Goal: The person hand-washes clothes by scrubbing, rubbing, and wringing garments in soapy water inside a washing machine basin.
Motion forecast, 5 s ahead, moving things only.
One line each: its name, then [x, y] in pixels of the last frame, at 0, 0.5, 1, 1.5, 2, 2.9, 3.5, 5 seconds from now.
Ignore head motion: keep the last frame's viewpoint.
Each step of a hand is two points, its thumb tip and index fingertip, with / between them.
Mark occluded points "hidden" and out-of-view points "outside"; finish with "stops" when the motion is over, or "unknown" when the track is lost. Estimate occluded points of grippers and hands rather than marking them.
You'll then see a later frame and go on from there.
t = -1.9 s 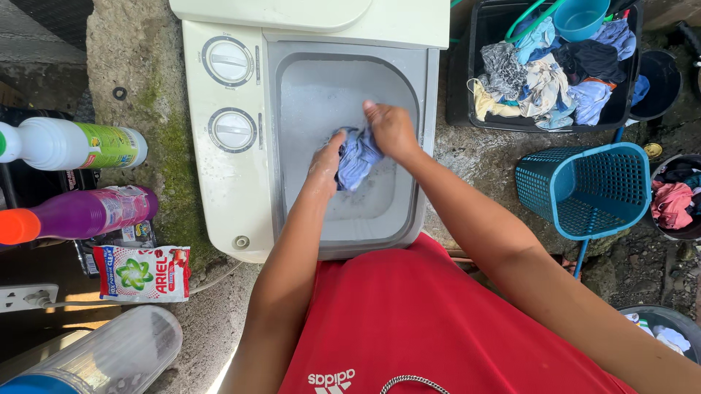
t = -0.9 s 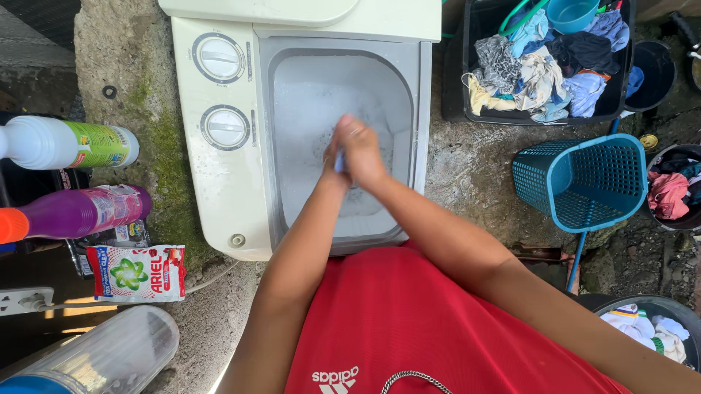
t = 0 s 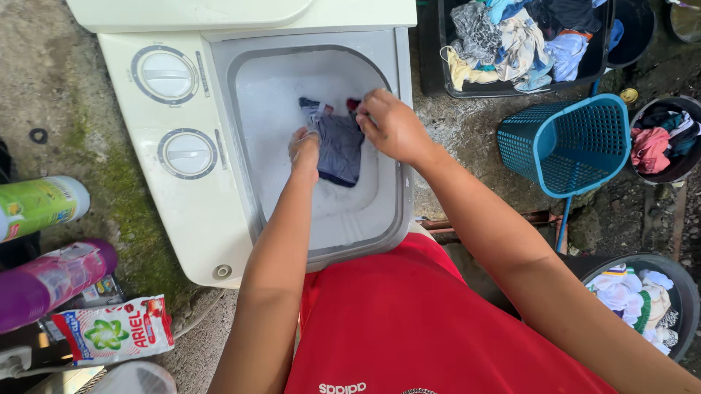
light blue underwear with navy and red waistband: [337, 146] [339, 151] [362, 193] [349, 160] [369, 163] [353, 158] [362, 163] [444, 84]
left hand: [318, 132]/[312, 126] [345, 192]/[341, 179] [359, 188]/[357, 183] [346, 189]/[314, 164] [358, 175]/[363, 164] [371, 155]/[358, 162] [348, 146]/[354, 147] [417, 70]/[425, 65]
right hand: [359, 120]/[362, 113] [361, 131]/[365, 127] [387, 174]/[353, 158] [368, 159]/[357, 146] [386, 134]/[367, 137] [347, 117]/[335, 137] [341, 128]/[345, 133] [459, 63]/[457, 50]

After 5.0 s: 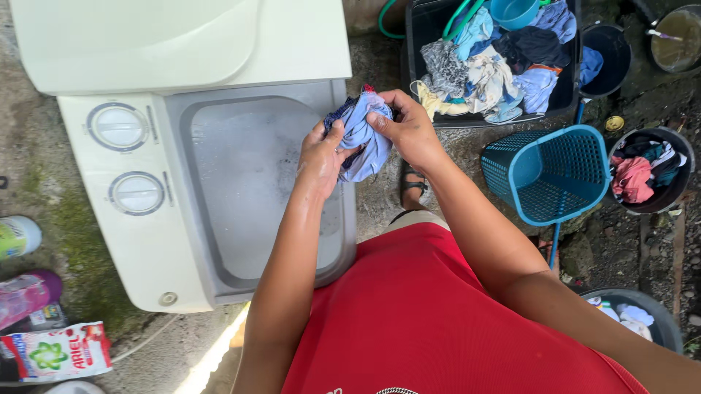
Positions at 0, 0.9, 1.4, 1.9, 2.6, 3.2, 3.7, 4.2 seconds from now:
light blue underwear with navy and red waistband: [361, 134] [485, 68] [474, 64] stops
leopard-print underwear: hidden hidden hidden hidden hidden hidden [310, 183] [275, 222]
left hand: [338, 121]/[349, 116] [515, 19]/[513, 12] [507, 58]/[505, 51] [439, 76]/[442, 65] [285, 230]/[282, 222] [320, 218]/[315, 216] [323, 214]/[317, 213] [306, 210]/[260, 198]
right hand: [369, 118]/[370, 106] [634, 12]/[633, 6] [598, 35]/[591, 34] [490, 31]/[483, 35] [274, 192]/[273, 193] [330, 156]/[327, 162] [310, 182]/[316, 181] [265, 193]/[280, 185]

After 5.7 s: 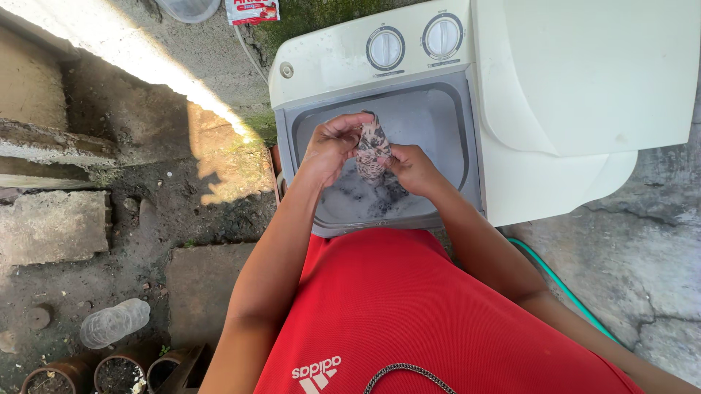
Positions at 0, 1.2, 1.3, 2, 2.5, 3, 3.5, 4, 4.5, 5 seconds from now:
leopard-print underwear: [371, 150] [365, 152] [363, 144] [376, 141] [358, 134] [369, 151] [379, 168] [359, 145] [367, 155] [372, 176]
left hand: [357, 143]/[370, 120] [361, 193]/[353, 191] [364, 190]/[355, 183] [383, 160]/[375, 106] [321, 111]/[341, 98] [329, 152]/[333, 144] [337, 181]/[336, 169] [328, 153]/[324, 139] [358, 184]/[359, 180] [370, 166]/[377, 162]
right hand: [379, 160]/[375, 158] [383, 140]/[380, 133] [381, 139]/[380, 131] [375, 196]/[385, 140] [373, 173]/[374, 147] [384, 126]/[382, 130] [418, 124]/[417, 124] [413, 122]/[405, 123] [383, 179]/[387, 179] [381, 190]/[380, 167]

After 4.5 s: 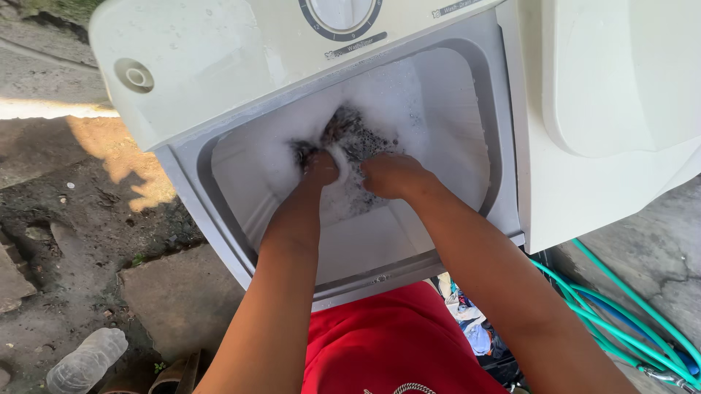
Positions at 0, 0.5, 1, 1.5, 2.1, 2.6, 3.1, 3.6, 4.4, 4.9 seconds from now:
leopard-print underwear: [334, 137] [354, 193] [343, 195] [343, 191] [354, 197] [363, 222] [321, 235] [360, 198] [375, 247] [359, 205]
left hand: [329, 168]/[329, 161] [353, 204]/[362, 193] [324, 174]/[331, 177] [272, 168]/[303, 147] [335, 141]/[355, 133] [307, 259]/[313, 220] [327, 184]/[326, 149] [334, 157]/[352, 151] [297, 260]/[296, 231] [328, 129]/[347, 129]
right hand: [367, 184]/[372, 179] [367, 197]/[359, 162] [351, 209]/[342, 172] [370, 224]/[358, 199] [343, 176]/[369, 185] [414, 191]/[394, 148] [285, 311]/[302, 281] [334, 160]/[362, 180] [451, 273]/[401, 241] [307, 172]/[347, 170]

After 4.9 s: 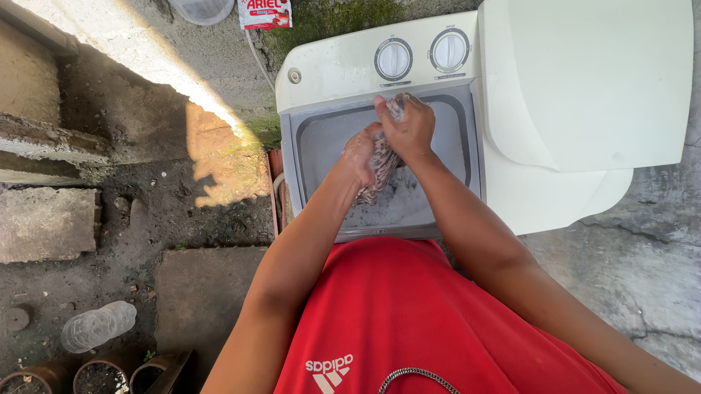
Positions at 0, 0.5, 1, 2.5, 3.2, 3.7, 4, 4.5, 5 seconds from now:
leopard-print underwear: [380, 161] [373, 164] [367, 165] [327, 153] [356, 171] [340, 145] [370, 185] [344, 168] [346, 148]
left hand: [372, 121]/[382, 132] [371, 112]/[377, 129] [354, 159]/[352, 164] [341, 103]/[361, 113] [354, 113]/[370, 132] [332, 102]/[349, 107] [360, 121]/[374, 126] [363, 125]/[363, 139] [364, 112]/[371, 118]
right hand: [364, 108]/[380, 117] [389, 139]/[379, 117] [402, 90]/[391, 106] [299, 159]/[318, 146] [358, 176]/[361, 153] [346, 117]/[351, 125] [349, 100]/[371, 122] [365, 169]/[366, 151] [317, 153]/[337, 151]

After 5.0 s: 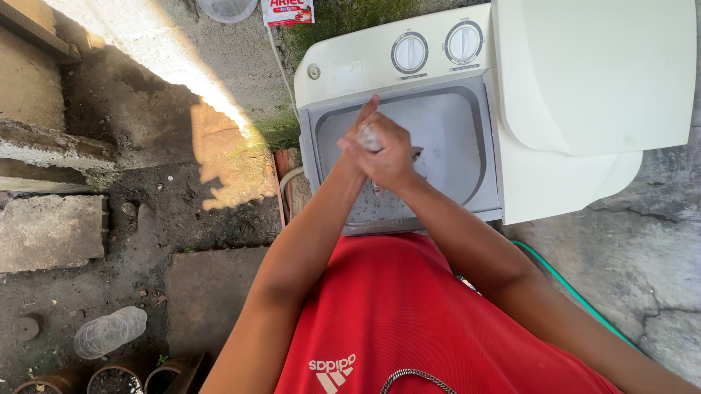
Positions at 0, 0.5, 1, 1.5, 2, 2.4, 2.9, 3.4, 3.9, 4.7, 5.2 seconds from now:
leopard-print underwear: [372, 140] [391, 159] [385, 154] [389, 139] [387, 131] [405, 154] [389, 155] [379, 141] [403, 161] [402, 141] [400, 154]
left hand: [387, 106]/[393, 111] [385, 113]/[395, 116] [375, 169]/[352, 161] [381, 104]/[398, 108] [392, 136]/[403, 97] [379, 130]/[383, 121] [385, 122]/[394, 132] [341, 121]/[345, 125] [392, 122]/[402, 130] [352, 171]/[346, 161] [395, 120]/[405, 126]
right hand: [349, 144]/[367, 142] [384, 102]/[397, 114] [417, 137]/[420, 137] [395, 88]/[408, 104] [399, 156]/[393, 154] [348, 170]/[359, 154] [399, 109]/[408, 125] [430, 148]/[433, 144] [401, 88]/[409, 113] [439, 134]/[439, 130] [391, 95]/[408, 114]

